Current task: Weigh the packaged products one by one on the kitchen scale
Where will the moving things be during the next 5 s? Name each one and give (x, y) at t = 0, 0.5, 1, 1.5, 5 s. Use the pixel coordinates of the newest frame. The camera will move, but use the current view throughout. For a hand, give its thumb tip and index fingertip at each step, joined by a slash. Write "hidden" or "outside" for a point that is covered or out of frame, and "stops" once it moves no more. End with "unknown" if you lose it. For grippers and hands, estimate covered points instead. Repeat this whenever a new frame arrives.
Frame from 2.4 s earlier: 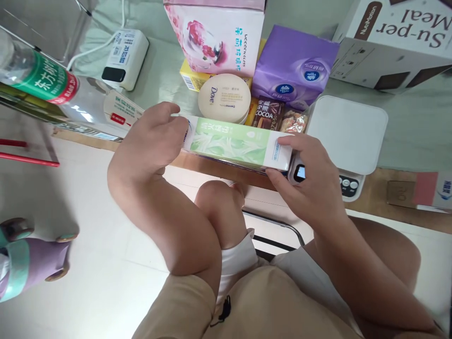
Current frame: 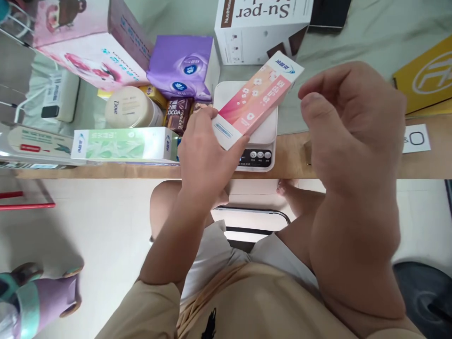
pink toothpaste box: (256, 100) (264, 93) stops
left hand: (245, 137)/(222, 113) (231, 65)/outside (198, 77)/(210, 83) (214, 91)/(246, 89) (227, 116)/(260, 106)
right hand: (309, 99)/(298, 99) (276, 107)/(268, 106) (266, 98)/(258, 96) (279, 102)/(270, 101) (412, 199)/(422, 180)

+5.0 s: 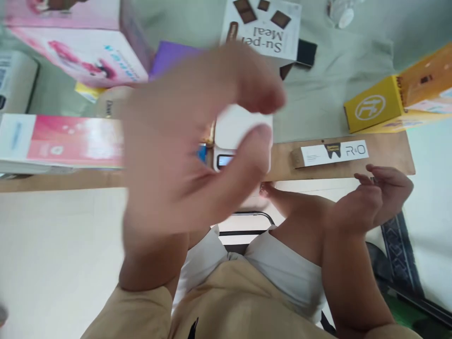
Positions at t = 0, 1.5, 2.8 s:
silver R&O toothpaste box: (332, 153) (259, 112) (261, 110)
left hand: (296, 133)/(308, 127) (241, 139)/(233, 121) (251, 133)/(251, 113)
right hand: (371, 189)/(374, 177) (295, 122)/(296, 102) (300, 121)/(299, 110)

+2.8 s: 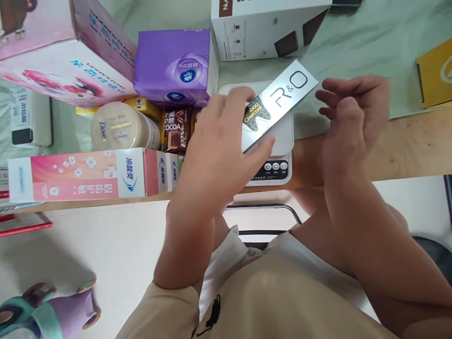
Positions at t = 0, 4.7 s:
left hand: (263, 140)/(261, 111) outside
right hand: (339, 109)/(337, 92) outside

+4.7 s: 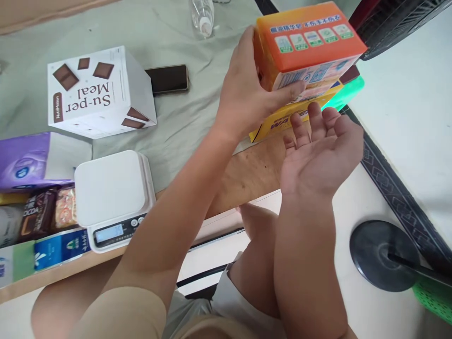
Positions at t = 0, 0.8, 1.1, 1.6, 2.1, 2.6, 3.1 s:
orange soap pack: (307, 52) (236, 91) (41, 193) (15, 226) (70, 206) outside outside
left hand: (297, 91)/(274, 38) (242, 157)/(201, 64) (110, 245)/(2, 163) (26, 238)/outside unknown
right hand: (346, 112)/(322, 113) (308, 135)/(285, 117) (168, 200)/(148, 164) (131, 223)/(119, 193) (131, 221)/(126, 190) (106, 216)/(128, 189) (92, 219)/(128, 190)

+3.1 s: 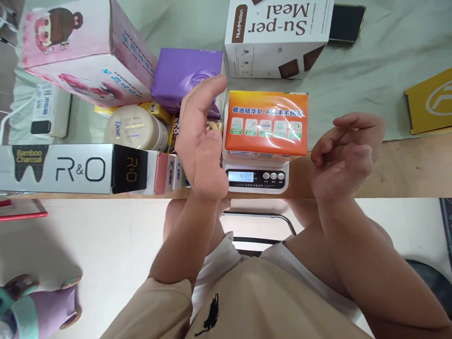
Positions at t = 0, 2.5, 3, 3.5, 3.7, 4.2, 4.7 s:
orange soap pack: (267, 124) (284, 109) (177, 9) (168, 46) stops
yellow WATER carton: (430, 105) (430, 105) (430, 105) (430, 105) (430, 105) (430, 105) outside
left hand: (219, 131)/(236, 81) (261, 152)/(249, 85) (217, 135)/(148, 77) (231, 141)/(177, 83) (263, 162)/(245, 106) outside (449, 117)/outside
right hand: (358, 142)/(334, 128) (277, 167)/(316, 99) (192, 84)/outside (201, 91)/outside (371, 86)/(391, 38) outside outside

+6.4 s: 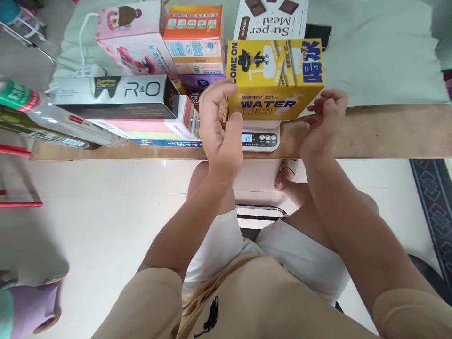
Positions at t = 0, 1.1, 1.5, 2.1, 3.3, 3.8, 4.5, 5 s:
yellow WATER carton: (275, 78) (275, 78) (275, 78) (275, 78) (313, 60) outside (422, 4) (395, 8)
left hand: (237, 106)/(239, 90) (234, 177)/(248, 177) (265, 105)/(270, 139) unknown
right hand: (326, 104)/(323, 105) (307, 179)/(300, 179) (312, 138)/(314, 134) unknown

